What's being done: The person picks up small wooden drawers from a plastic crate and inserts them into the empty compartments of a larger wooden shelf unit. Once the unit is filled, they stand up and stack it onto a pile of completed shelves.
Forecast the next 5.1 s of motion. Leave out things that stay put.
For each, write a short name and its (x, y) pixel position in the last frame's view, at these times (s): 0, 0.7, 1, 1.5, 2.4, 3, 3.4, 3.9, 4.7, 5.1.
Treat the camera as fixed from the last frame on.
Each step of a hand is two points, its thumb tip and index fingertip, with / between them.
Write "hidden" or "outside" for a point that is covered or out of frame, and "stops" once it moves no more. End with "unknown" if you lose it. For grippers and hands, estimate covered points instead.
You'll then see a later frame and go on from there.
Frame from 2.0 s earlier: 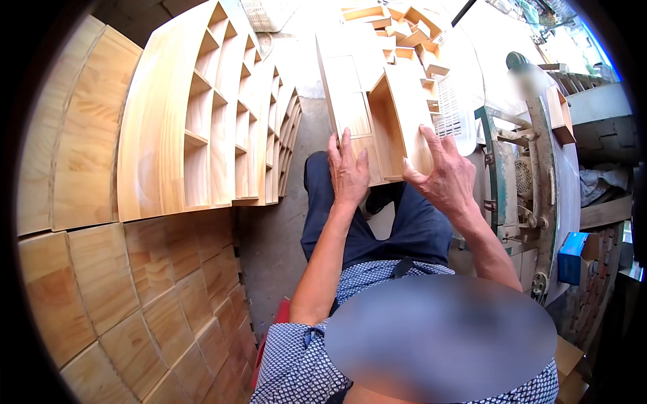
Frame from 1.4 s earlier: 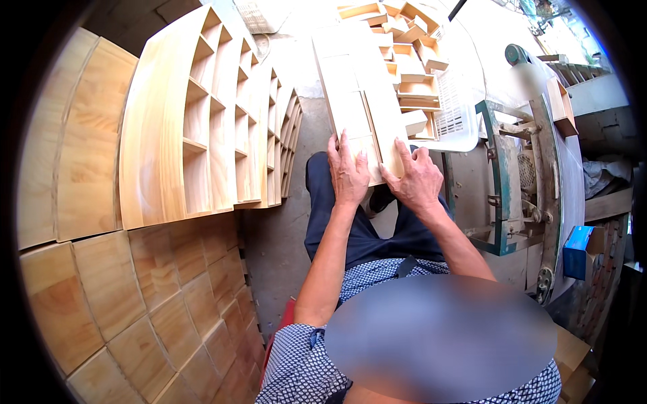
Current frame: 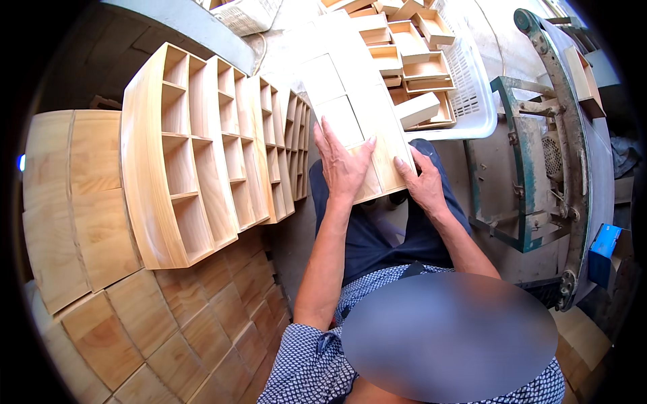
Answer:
wooden shelf unit filled with drawers: (351, 106) (355, 114) (356, 113) (359, 106) (355, 104) (354, 102) (366, 103) (350, 107) (335, 179) (314, 177)
long wooden drawer: (385, 141) (386, 136) (386, 135) (384, 137) (385, 139) (388, 131) (396, 136) (384, 149) (363, 236) (345, 235)
left hand: (374, 142)/(321, 116) (352, 155)/(340, 143) (362, 163)/(338, 146) (375, 173)/(336, 148) (357, 162)/(341, 143) (328, 119)/(347, 121) (334, 141)/(348, 147) (327, 140)/(343, 138) (267, 218)/(278, 220) (249, 226)/(265, 227)
right hand: (397, 160)/(404, 144) (423, 147)/(405, 151) (412, 159)/(405, 154) (397, 166)/(402, 148) (390, 100)/(383, 107) (314, 101)/(322, 67) (319, 91)/(326, 61) (377, 69)/(377, 70) (387, 183)/(370, 164) (385, 217)/(366, 196)

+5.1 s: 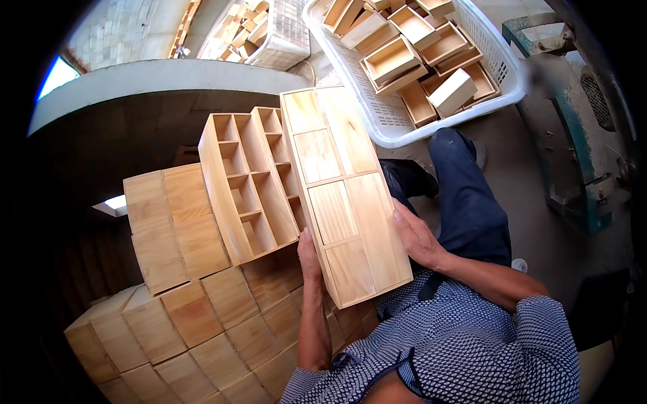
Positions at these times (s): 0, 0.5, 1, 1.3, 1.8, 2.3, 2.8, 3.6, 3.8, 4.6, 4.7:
wooden shelf unit filled with drawers: (344, 187) (335, 186) (335, 182) (336, 181) (347, 175) (373, 152) (326, 60) hidden hidden hidden hidden
long wooden drawer: (379, 232) (369, 235) (369, 231) (368, 230) (379, 224) (406, 212) (392, 181) hidden hidden hidden hidden
left hand: (305, 231)/(321, 231) (302, 243)/(318, 242) (302, 239)/(319, 237) (302, 237)/(319, 235) (303, 218)/(321, 217) (319, 201)/(332, 200) (296, 166)/(312, 163) outside unknown
right hand: (396, 213)/(386, 195) (394, 205)/(382, 188) (400, 201)/(385, 193) (401, 202)/(386, 193) (387, 159)/(375, 155) (404, 134)/(392, 136) (393, 68)/(397, 69) unknown

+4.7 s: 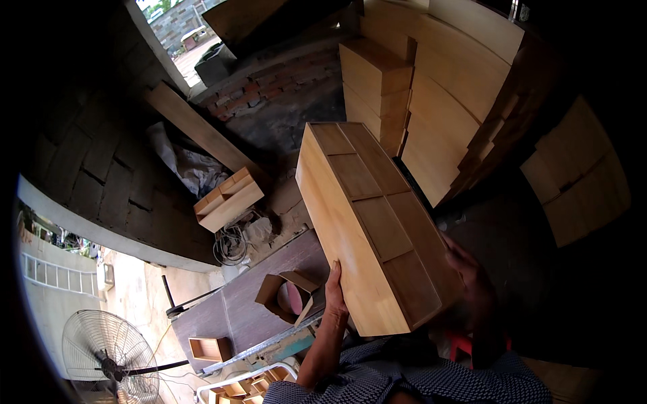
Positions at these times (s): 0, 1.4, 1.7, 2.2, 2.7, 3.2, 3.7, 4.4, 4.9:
wooden shelf unit filled with drawers: (372, 222) (394, 66) (388, 64) (377, 50) (376, 49) (368, 100) stops
left hand: (331, 260)/(348, 252) (382, 54)/(367, 51) (377, 47)/(364, 45) (367, 40)/(353, 38) (372, 43)/(369, 47) (394, 143)/(394, 145) (393, 203)/(381, 196) (340, 362)/(346, 357) (342, 402)/(334, 403)
right hand: (448, 252)/(435, 231) (434, 85)/(421, 80) (429, 83)/(420, 83) (393, 64)/(403, 74) (393, 68)/(400, 72) (393, 149)/(377, 164) (368, 210)/(346, 240) (355, 357)/(349, 365) (339, 365)/(347, 363)

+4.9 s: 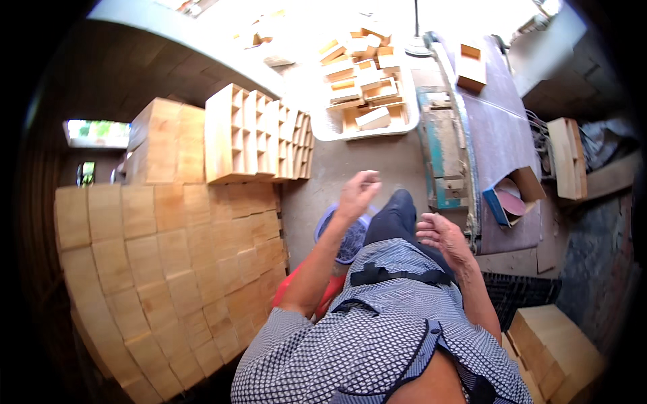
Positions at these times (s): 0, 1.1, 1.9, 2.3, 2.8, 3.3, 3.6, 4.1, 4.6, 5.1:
wooden shelf unit with empty compartments: (231, 133) (229, 136) (297, 105) (311, 118) (307, 125) (309, 125) (313, 123) (316, 120) (319, 127) (325, 121)
small wooden drawer: (344, 91) (344, 91) (344, 91) (344, 91) (344, 91) (344, 91) (344, 91) (344, 91) (345, 91) (345, 73)
left hand: (377, 185)/(375, 173) (219, 148)/(211, 135) (278, 112)/(277, 106) (300, 127)/(296, 120) (299, 131)/(296, 127) (300, 132)/(297, 126) (301, 130)/(299, 124) (305, 135)/(304, 123) (302, 136)/(305, 132) (303, 133)/(310, 127)
right hand: (436, 214)/(424, 217) (351, 138)/(353, 148) (312, 105)/(322, 98) (330, 120)/(334, 111) (396, 187)/(400, 194) (387, 220)/(387, 227) (393, 198)/(393, 203) (397, 141)/(395, 145) (360, 92)/(370, 95) (366, 66)/(379, 62)

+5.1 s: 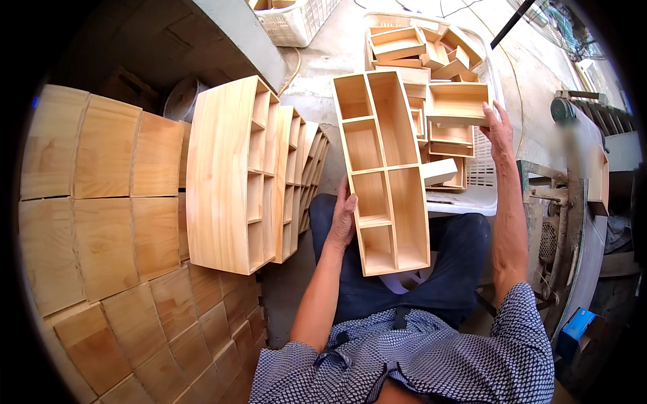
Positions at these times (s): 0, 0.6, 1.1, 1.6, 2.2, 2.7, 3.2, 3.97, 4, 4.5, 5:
wooden shelf unit with empty compartments: (384, 172) (391, 169) (398, 171) (399, 173) (394, 174) (391, 175) (390, 178) (391, 176) (390, 176) (395, 176) (399, 172)
small wooden drawer: (457, 103) (349, 82) (341, 93) (341, 97) (347, 105) (349, 106) (351, 105) (350, 106) (350, 107) (353, 100) (363, 112)
left hand: (353, 197)/(352, 174) (366, 192)/(357, 175) (376, 197)/(365, 183) (377, 197)/(365, 183) unknown
right hand: (483, 104)/(489, 101) (390, 68)/(408, 43) (356, 86)/(384, 54) (342, 112)/(362, 83) (346, 119)/(362, 97) (346, 122)/(363, 99) (346, 119)/(366, 101) (353, 119)/(376, 96) (353, 120)/(376, 96) (353, 110)/(383, 83) (390, 40)/(432, 14)

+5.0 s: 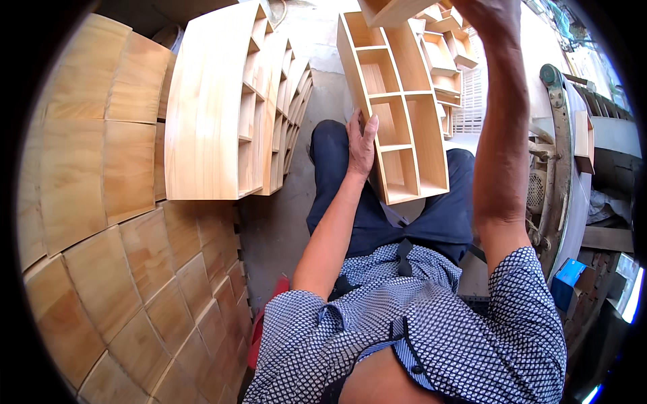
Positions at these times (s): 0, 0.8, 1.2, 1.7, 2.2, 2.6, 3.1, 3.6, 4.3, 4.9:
small wooden drawer: (394, 10) (431, 185) (420, 181) (404, 174) (400, 172) (399, 173) (398, 172) (399, 179) (399, 173) (400, 173)
right hand: outside (456, 218)/(479, 191) (428, 211)/(452, 185) (398, 200)/(419, 177) (392, 198)/(412, 174) (391, 203)/(411, 179) (393, 202)/(414, 175) (394, 208)/(414, 179) (389, 186)/(419, 154) (390, 187)/(418, 159)

